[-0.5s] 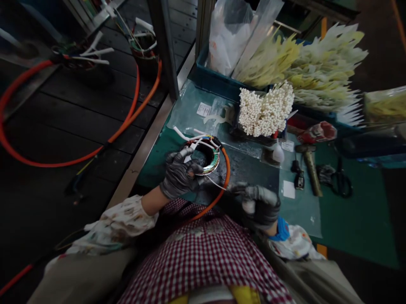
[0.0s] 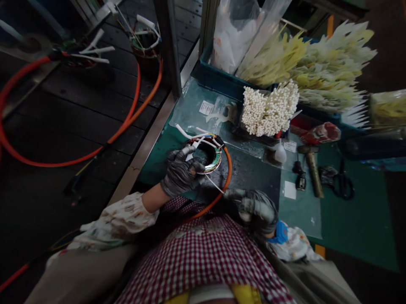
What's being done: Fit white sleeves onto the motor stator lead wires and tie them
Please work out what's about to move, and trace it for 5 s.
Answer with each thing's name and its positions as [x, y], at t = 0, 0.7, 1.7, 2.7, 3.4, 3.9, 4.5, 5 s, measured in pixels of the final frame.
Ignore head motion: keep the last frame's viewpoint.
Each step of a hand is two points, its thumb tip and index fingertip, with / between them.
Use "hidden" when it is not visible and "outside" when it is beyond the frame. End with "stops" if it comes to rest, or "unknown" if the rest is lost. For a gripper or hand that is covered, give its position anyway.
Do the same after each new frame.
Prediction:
motor stator with orange cable and white-sleeved leads: [205, 155] [205, 155] [207, 155] [203, 154] [211, 182] [219, 179] [237, 167] [237, 165]
small white glue bottle: [280, 153] [280, 153] [280, 153] [273, 163] [223, 196] [236, 194] [253, 177] [267, 180]
left hand: [200, 173]/[200, 168] [202, 173]/[201, 168] [202, 172]/[200, 167] [200, 148]/[196, 136] [201, 187]/[209, 165] [213, 183]/[220, 164] [247, 155]/[236, 153] [246, 153]/[234, 149]
right hand: [237, 202]/[221, 202] [203, 161]/[202, 160] [202, 181]/[201, 179] [266, 166]/[266, 161] [216, 197]/[216, 191] [227, 193]/[229, 191] [241, 178]/[244, 171] [256, 179]/[255, 175]

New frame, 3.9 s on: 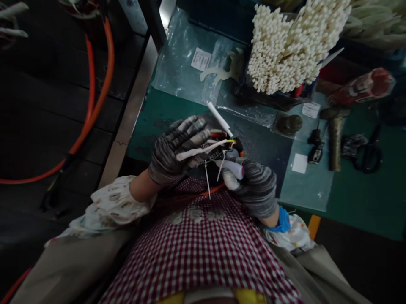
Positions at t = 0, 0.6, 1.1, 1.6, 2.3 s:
motor stator with orange cable and white-sleeved leads: [213, 152] [237, 138] [237, 136] [217, 143] [204, 145]
small white glue bottle: [232, 169] [255, 149] [273, 152] [300, 114] [310, 119]
left hand: [205, 157]/[214, 134] [250, 121]/[237, 120] [250, 119]/[235, 116] [205, 156]/[225, 121] [200, 154]/[201, 125]
right hand: [223, 168]/[226, 165] [241, 151]/[246, 143] [260, 152]/[259, 147] [298, 121]/[309, 105] [199, 170]/[189, 157]

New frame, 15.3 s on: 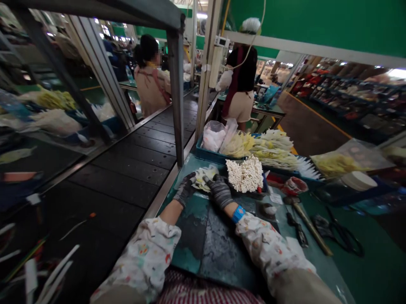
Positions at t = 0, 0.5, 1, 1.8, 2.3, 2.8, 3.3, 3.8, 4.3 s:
bunch of pale yellow insulation pieces: [204, 178] [211, 174] stops
right hand: [212, 187]/[204, 178] [207, 197]/[207, 185] [216, 219]/[214, 204] [261, 223]/[251, 213] [247, 216]/[254, 209] [252, 217]/[255, 210] [251, 225]/[257, 217] [302, 216]/[268, 200] [304, 211]/[274, 201]

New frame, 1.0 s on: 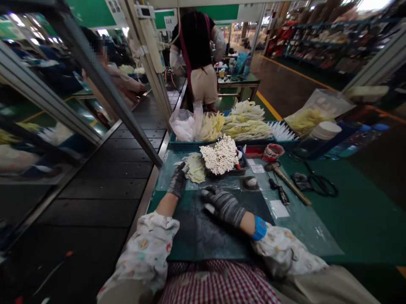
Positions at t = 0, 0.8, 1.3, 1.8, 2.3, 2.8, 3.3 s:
left hand: [188, 166]/[184, 163] [176, 170]/[172, 165] [174, 174]/[171, 174] [175, 177]/[172, 176] [180, 177]/[175, 175] [185, 179]/[182, 177] [184, 179]/[182, 177]
right hand: [204, 206]/[201, 193] [242, 198]/[232, 192] [232, 195]/[231, 188] [233, 196]/[232, 189] [231, 204]/[234, 195] [272, 183]/[244, 176] [276, 177]/[249, 175]

